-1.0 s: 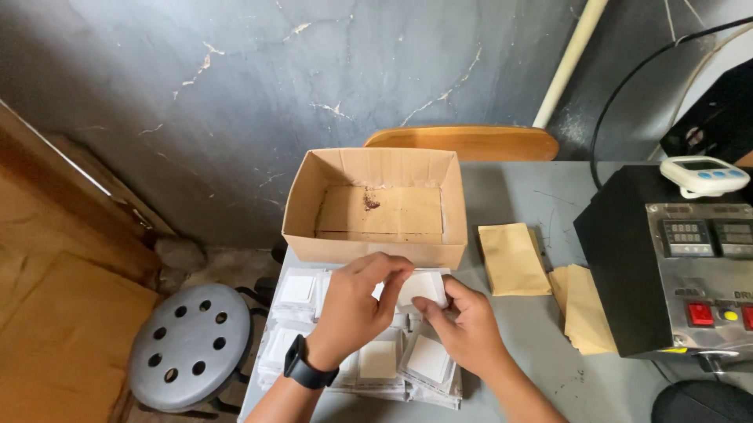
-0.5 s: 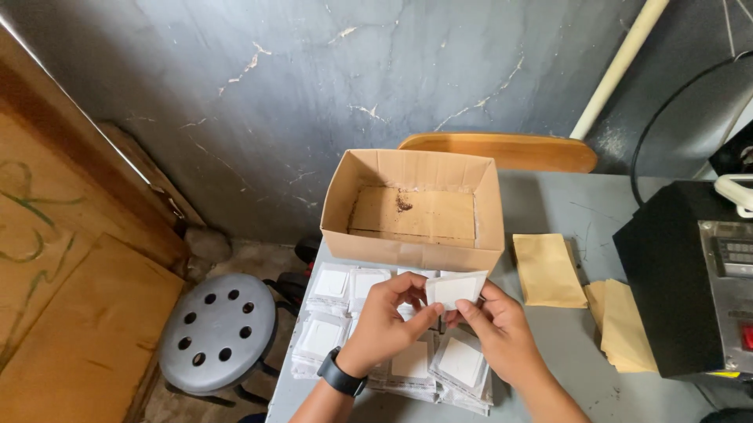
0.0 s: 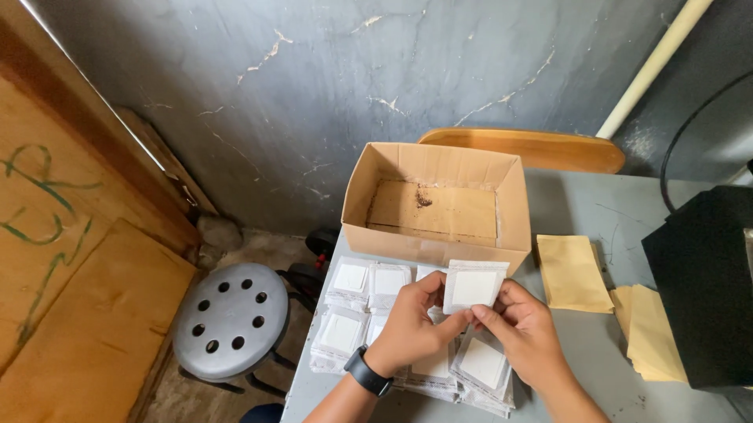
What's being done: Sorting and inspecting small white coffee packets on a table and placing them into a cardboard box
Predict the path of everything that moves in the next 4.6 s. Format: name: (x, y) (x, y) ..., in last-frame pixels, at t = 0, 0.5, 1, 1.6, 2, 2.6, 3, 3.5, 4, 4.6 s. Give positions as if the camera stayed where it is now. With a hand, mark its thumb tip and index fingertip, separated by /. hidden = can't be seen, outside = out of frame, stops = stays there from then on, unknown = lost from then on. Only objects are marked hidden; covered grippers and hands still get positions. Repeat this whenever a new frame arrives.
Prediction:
small white coffee packet: (474, 288) (474, 282) (473, 283) (482, 287) (478, 289) (474, 294) (476, 301) (473, 302) (464, 308) (458, 314)
left hand: (466, 311)/(459, 305) (466, 305)/(457, 300) (473, 312)/(474, 305) (470, 308)/(457, 334) (461, 301)/(448, 331) (469, 310)/(469, 336) (465, 306)/(440, 327) (466, 304)/(452, 325) (455, 296)/(423, 320) (448, 287)/(420, 315)
right hand: (476, 308)/(474, 294) (477, 307)/(480, 289) (484, 310)/(481, 308) (486, 309)/(477, 300) (479, 316)/(468, 304) (476, 318)/(464, 318) (477, 319)/(461, 311) (476, 319)/(462, 318) (468, 325)/(478, 354) (459, 333)/(480, 361)

